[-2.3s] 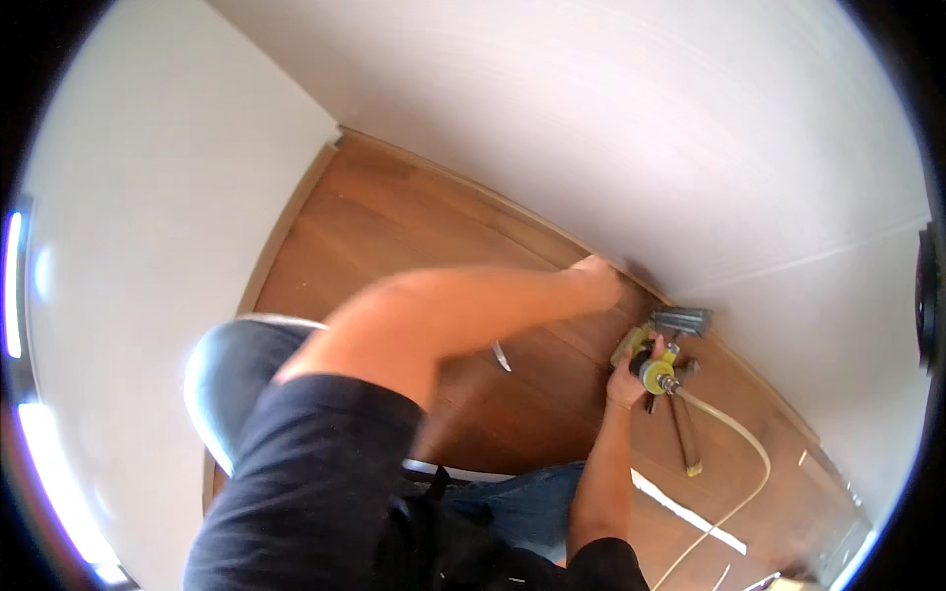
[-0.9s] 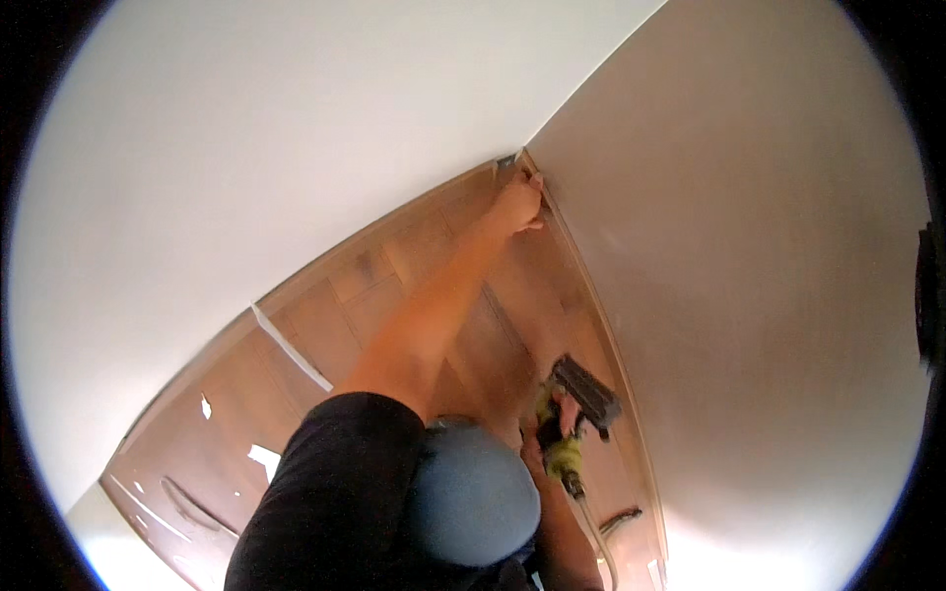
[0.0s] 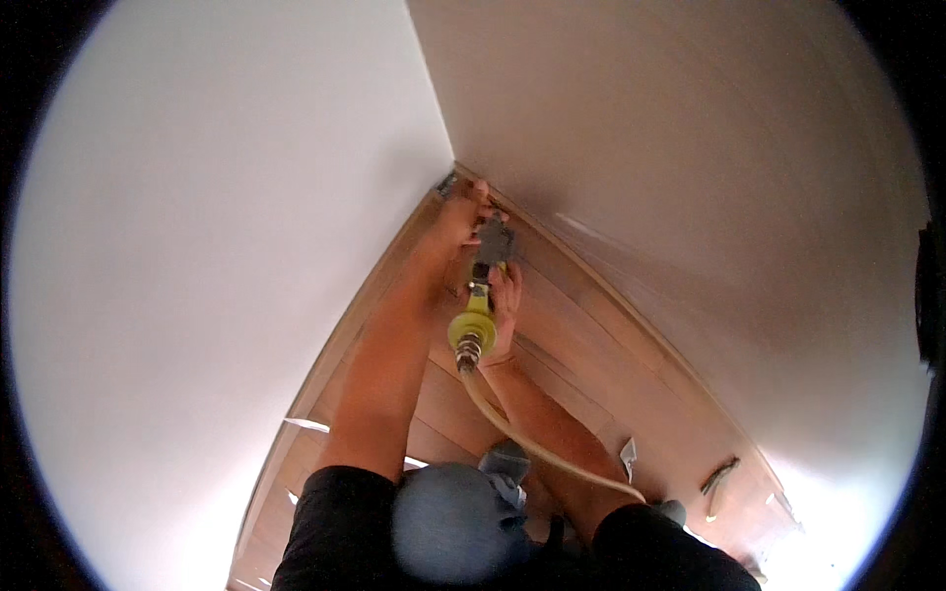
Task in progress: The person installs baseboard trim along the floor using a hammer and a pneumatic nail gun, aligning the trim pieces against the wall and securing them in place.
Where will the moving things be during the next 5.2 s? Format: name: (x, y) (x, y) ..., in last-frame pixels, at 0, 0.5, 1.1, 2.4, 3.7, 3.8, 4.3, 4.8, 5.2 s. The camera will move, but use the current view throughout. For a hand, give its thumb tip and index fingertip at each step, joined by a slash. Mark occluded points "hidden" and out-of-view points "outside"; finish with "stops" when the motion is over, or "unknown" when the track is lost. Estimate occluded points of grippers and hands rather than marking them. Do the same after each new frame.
yellow-green pneumatic nail gun: (483, 281) (539, 361) (614, 453) (604, 428) (538, 390) stops
claw hammer with wooden handle: (717, 483) (717, 483) (717, 483) (722, 486) (597, 172) (584, 166) (570, 206) (482, 358) (465, 359)
left hand: (476, 180)/(488, 192) (490, 172)/(495, 189) (536, 394)/(532, 375) (580, 358)/(556, 323) (479, 166)/(477, 161) (485, 164)/(481, 161) (482, 170)/(476, 169) stops
right hand: (464, 292)/(486, 263) (500, 386)/(520, 355) (528, 435)/(564, 407) (719, 492)/(723, 492) (548, 161)/(555, 168) (534, 154)/(535, 160) (523, 261)/(533, 230) (447, 369)/(434, 344) (435, 372)/(427, 350)

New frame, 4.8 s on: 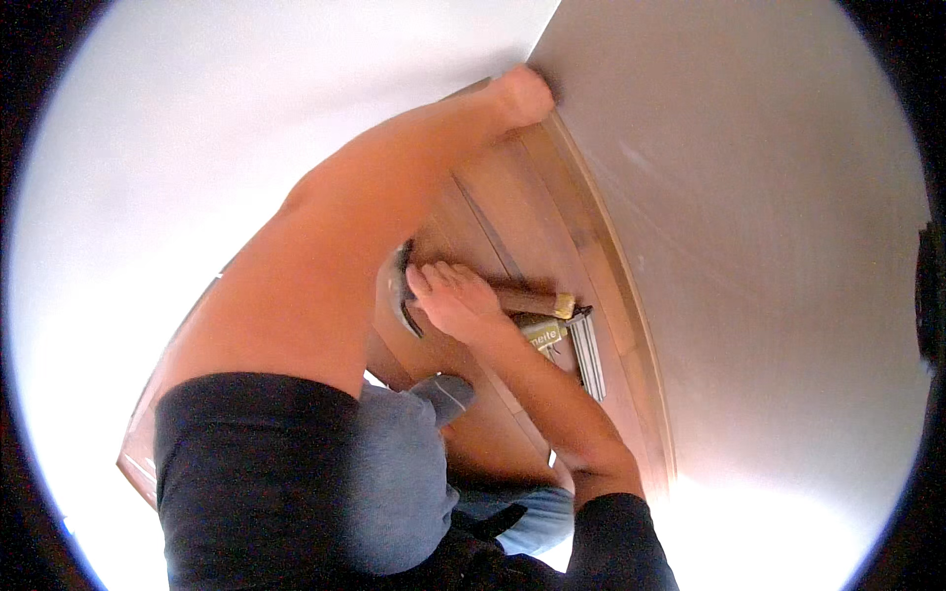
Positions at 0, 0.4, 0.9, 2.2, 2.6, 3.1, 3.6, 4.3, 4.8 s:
yellow-green pneumatic nail gun: (559, 349) (559, 349) (536, 349) (516, 188) (515, 193) (542, 226) (611, 394) (624, 399) (620, 484)
claw hammer with wooden handle: (470, 298) (452, 295) (445, 288) stops
left hand: (530, 109)/(521, 106) (532, 113)/(524, 112) (533, 102)/(522, 103) (514, 112)/(507, 105) (505, 111)/(501, 101) (483, 94)/(478, 90) (577, 272)/(570, 260) (608, 303)/(594, 307) (610, 298)/(603, 302)
right hand: (422, 301)/(417, 270) (408, 300)/(407, 274) (521, 375)/(563, 342) (469, 231)/(510, 190) (466, 234)/(506, 192) (479, 231)/(501, 191) (536, 395)/(578, 369) (543, 384)/(580, 359) (546, 456)/(584, 431)

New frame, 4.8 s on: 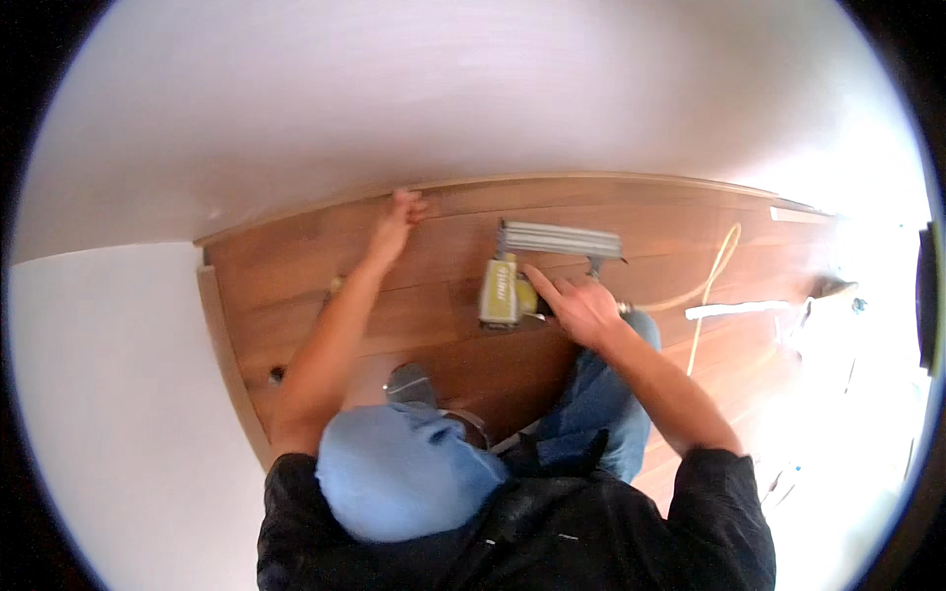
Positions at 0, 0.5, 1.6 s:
yellow-green pneumatic nail gun: (529, 276) (692, 388) (767, 312)
claw hammer with wooden handle: (305, 337) (305, 337) (581, 272)
left hand: (401, 194)/(419, 197) (297, 350)/(286, 335) (544, 291)/(538, 265)
right hand: (552, 319)/(537, 266) (670, 407)/(708, 383) (760, 345)/(773, 312)

